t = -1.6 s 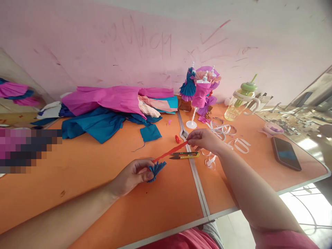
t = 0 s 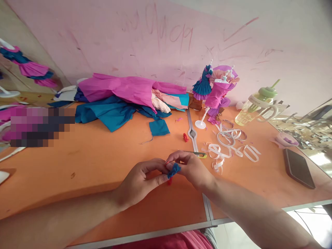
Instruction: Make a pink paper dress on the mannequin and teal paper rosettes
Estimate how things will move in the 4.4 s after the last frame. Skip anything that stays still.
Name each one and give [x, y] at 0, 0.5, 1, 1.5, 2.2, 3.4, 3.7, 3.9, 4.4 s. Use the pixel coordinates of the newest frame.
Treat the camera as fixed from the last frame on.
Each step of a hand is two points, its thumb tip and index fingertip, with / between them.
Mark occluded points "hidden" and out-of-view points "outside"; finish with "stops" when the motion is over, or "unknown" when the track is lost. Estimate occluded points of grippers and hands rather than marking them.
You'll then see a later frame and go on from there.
teal pleated paper rosette: [174, 170] [167, 151] [171, 159] [171, 160] [172, 157] [164, 150] [166, 151] [165, 150] [163, 147]
red ribbon strip: [170, 181] [165, 165] [176, 179] [173, 181] [171, 179] [169, 173] [170, 173] [173, 176] [170, 162]
left hand: [168, 176]/[170, 177] [164, 158]/[161, 160] [165, 163]/[166, 164] [163, 160]/[166, 165] [161, 163]/[164, 161] [160, 156]/[159, 154] [161, 157]/[160, 155] [161, 156]/[159, 155] [159, 154]/[158, 153]
right hand: [166, 165]/[169, 164] [166, 169]/[175, 158] [163, 166]/[167, 162] [164, 165]/[168, 165] [164, 162]/[168, 161] [166, 164]/[168, 155] [164, 166]/[168, 153] [166, 161]/[163, 164] [166, 160]/[167, 156]

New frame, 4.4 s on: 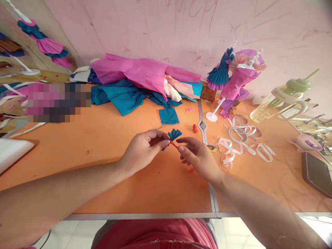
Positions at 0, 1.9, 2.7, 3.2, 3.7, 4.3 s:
teal pleated paper rosette: [174, 136] [177, 149] [175, 151] [176, 152] [176, 150] [176, 145]
red ribbon strip: [181, 151] [175, 152] [186, 165] [173, 158] hidden hidden
left hand: [170, 141]/[168, 141] [172, 148]/[173, 148] [174, 152]/[175, 153] [173, 154]/[175, 154] [174, 153]/[175, 153] [174, 151]/[173, 147]
right hand: [177, 149]/[177, 145] [175, 152]/[177, 151] [175, 154]/[177, 152] [173, 158]/[176, 155] [175, 155]/[178, 152] [176, 150]/[178, 150]

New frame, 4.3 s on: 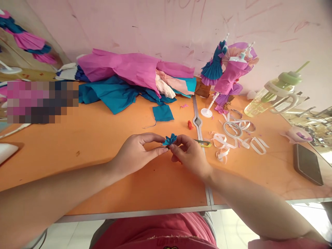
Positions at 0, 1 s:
teal pleated paper rosette: [170, 141] [165, 147]
right hand: [170, 146]/[172, 147] [171, 149]/[172, 138]

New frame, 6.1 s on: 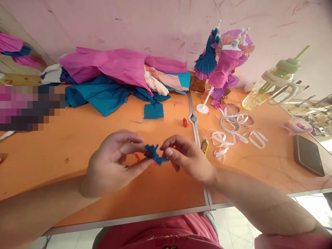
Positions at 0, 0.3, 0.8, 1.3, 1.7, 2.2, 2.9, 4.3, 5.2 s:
teal pleated paper rosette: [156, 155] [156, 142] [158, 148] [159, 151] [160, 149] [162, 145] [160, 147] [156, 150] [159, 148]
red ribbon strip: [138, 158] [154, 154] [164, 157] [169, 163] [170, 168] [169, 168] hidden hidden hidden
left hand: [150, 159]/[138, 143] [156, 147]/[143, 133] [158, 150]/[146, 137] [158, 148]/[148, 138] [157, 148]/[148, 138] [158, 148]/[158, 146] [158, 150]/[160, 144] [161, 150]/[157, 134] [159, 141]/[160, 141]
right hand: [162, 153]/[163, 153] [156, 161]/[161, 149] [165, 162]/[161, 150] [157, 154]/[163, 152] [162, 151]/[164, 150] [163, 148]/[165, 148] [160, 150]/[163, 149] [173, 146]/[165, 146] [167, 145]/[168, 148]

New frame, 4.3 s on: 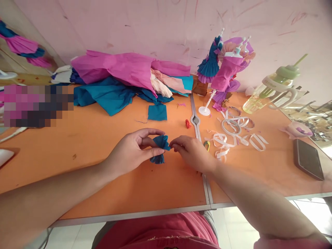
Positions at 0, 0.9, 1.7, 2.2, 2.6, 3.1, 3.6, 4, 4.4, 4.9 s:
teal pleated paper rosette: [160, 149] [163, 147] [164, 141] [163, 148] [166, 150] [164, 154] stops
left hand: [165, 148]/[162, 134] [163, 140]/[164, 140] [161, 140]/[158, 134] [164, 153]/[162, 136] [165, 153]/[162, 150] [162, 152]/[161, 153] [159, 153]/[159, 154] [163, 154]/[162, 154] [161, 154]/[162, 156] [159, 153]/[161, 158]
right hand: [176, 146]/[169, 146] [171, 144]/[172, 147] [169, 147]/[169, 145] [175, 150]/[173, 151] [177, 151]/[174, 153] [168, 154]/[166, 150] [168, 156]/[167, 155] [171, 154]/[169, 156] stops

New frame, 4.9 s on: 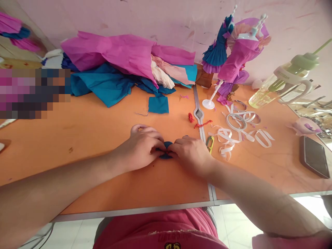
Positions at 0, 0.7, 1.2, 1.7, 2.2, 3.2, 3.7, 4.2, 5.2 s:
teal pleated paper rosette: [166, 150] [166, 152] [166, 152] [166, 143] [165, 138] [160, 143] [164, 145] [165, 155] [168, 145]
left hand: [161, 149]/[164, 153] [165, 154]/[164, 152] [159, 154]/[166, 150] [168, 144]/[165, 142] [167, 137]/[168, 134] [167, 139]/[165, 141] [171, 145]/[166, 141] [171, 158]/[166, 140] [168, 135]/[168, 135]
right hand: [171, 151]/[173, 152] [173, 155]/[171, 150] [175, 155]/[171, 151] [174, 141]/[171, 140] [169, 141]/[172, 145] [167, 144]/[167, 148] [171, 144]/[170, 143] [167, 152]/[168, 145] [172, 138]/[174, 139]

